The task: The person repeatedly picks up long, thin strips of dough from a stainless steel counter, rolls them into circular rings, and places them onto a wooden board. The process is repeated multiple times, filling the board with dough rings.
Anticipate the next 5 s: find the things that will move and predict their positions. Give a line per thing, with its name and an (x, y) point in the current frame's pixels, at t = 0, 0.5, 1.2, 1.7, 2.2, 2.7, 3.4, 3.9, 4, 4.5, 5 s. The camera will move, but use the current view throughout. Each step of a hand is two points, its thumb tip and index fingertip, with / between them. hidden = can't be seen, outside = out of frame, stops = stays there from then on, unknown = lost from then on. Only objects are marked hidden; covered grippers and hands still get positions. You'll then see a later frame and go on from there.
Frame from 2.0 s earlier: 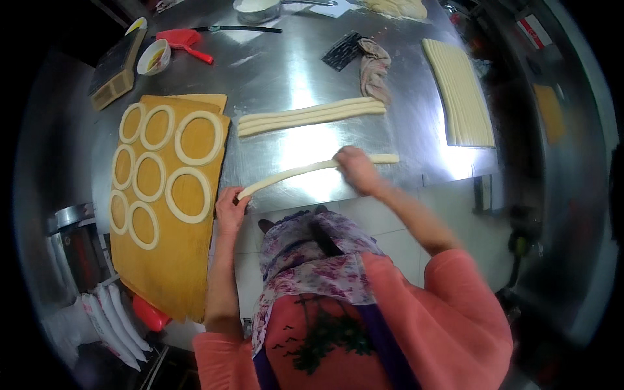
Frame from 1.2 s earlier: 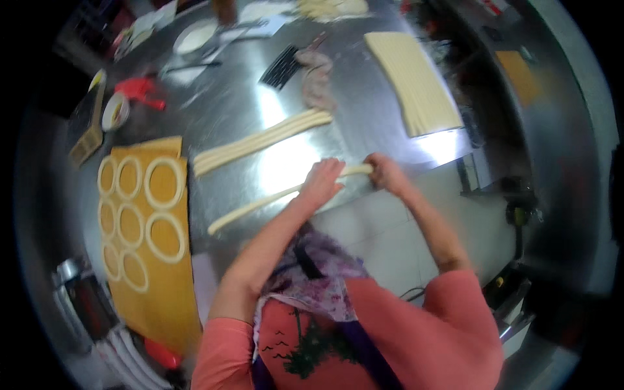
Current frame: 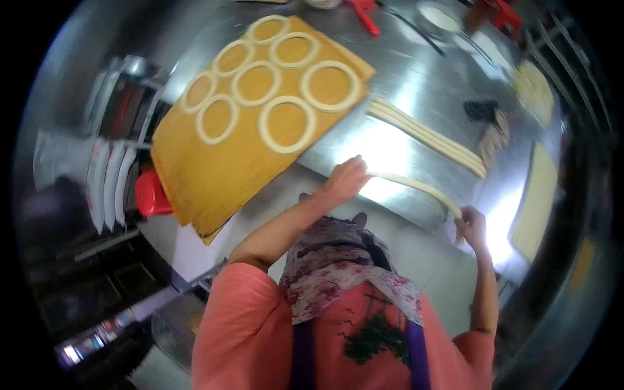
long pale dough strip: (409, 181) (236, 135) stops
left hand: (366, 177)/(362, 169) (227, 174)/(219, 174) (235, 179)/(222, 168) (246, 199)/(247, 185) (254, 183)/(251, 175) (257, 184)/(254, 175) (259, 183)/(254, 174) (255, 177)/(252, 173) (255, 176)/(252, 173) (257, 177)/(253, 174) (252, 183)/(250, 171)
right hand: (457, 219)/(458, 213) (278, 158)/(282, 147) (252, 140)/(250, 130) (273, 174)/(259, 169) (263, 181)/(255, 170) (273, 176)/(264, 171) (268, 174)/(262, 170) (266, 170)/(263, 167) (265, 170)/(262, 167) (268, 174)/(262, 170) (263, 178)/(259, 172)

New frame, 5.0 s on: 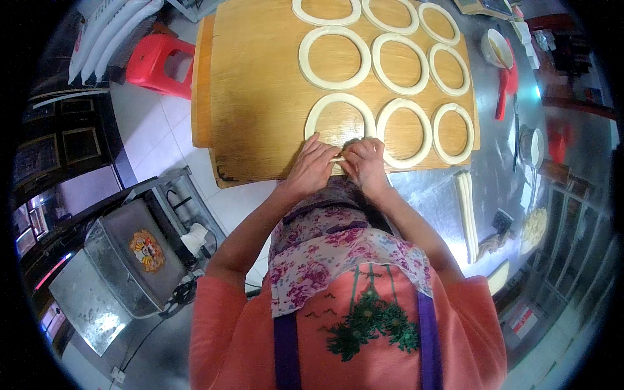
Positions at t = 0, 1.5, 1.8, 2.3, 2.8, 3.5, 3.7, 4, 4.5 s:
long pale dough strip: (340, 97) (342, 98) (343, 98) (343, 98) (318, 109) (332, 168) stops
left hand: (330, 162)/(338, 150) (334, 166)/(338, 158) (327, 163)/(340, 139) (332, 173)/(346, 155) (319, 128)/(310, 109) (300, 139)/(300, 126) (320, 115)/(316, 102) (329, 113)/(326, 102) (329, 113)/(332, 103)
right hand: (343, 164)/(344, 155) (350, 169)/(349, 160) (343, 168)/(344, 160) (357, 176)/(356, 167) (363, 124)/(369, 105) (377, 154)/(377, 142) (362, 123)/(367, 110) (347, 117)/(351, 102) (340, 114)/(341, 104)

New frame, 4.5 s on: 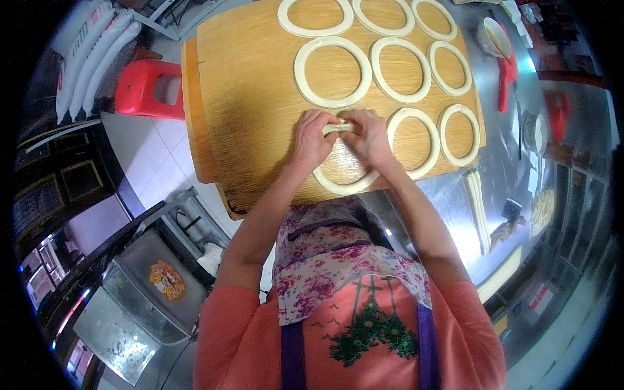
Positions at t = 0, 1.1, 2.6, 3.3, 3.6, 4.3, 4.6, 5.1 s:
long pale dough strip: (344, 189) (345, 188) (342, 189) (340, 187) (338, 187) (332, 184) (336, 186) (333, 167)
left hand: (334, 133)/(336, 123) (333, 129)/(338, 121) (339, 129)/(340, 114) (342, 126)/(345, 113) (342, 126)/(344, 112) (366, 141)/(377, 136) (369, 150)/(380, 141) (452, 208)/(467, 194)
right hand: (346, 133)/(346, 122) (342, 131)/(345, 124) (362, 134)/(366, 119) (362, 131)/(364, 119) (373, 148)/(378, 138) (372, 173)/(382, 167) (386, 193)/(393, 188) (470, 242)/(483, 237)

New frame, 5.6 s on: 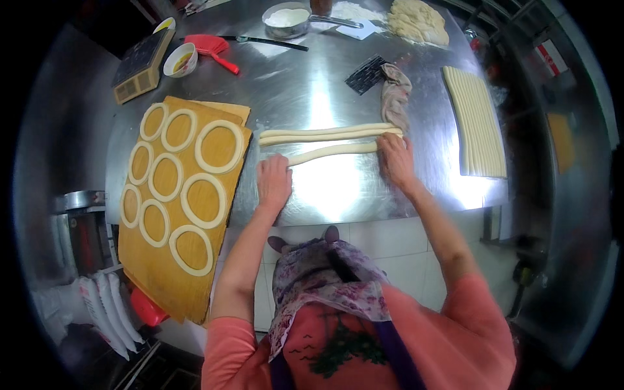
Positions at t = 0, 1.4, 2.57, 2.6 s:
long pale dough strip: (331, 150) (334, 189) (127, 230) (128, 228)
left hand: (290, 172)/(286, 159) (269, 209)/(266, 197) (141, 260)/(141, 262) (142, 259)/(141, 262)
right hand: (384, 153)/(380, 142) (363, 192)/(361, 187) (145, 225)/(143, 218) (148, 228)/(146, 221)

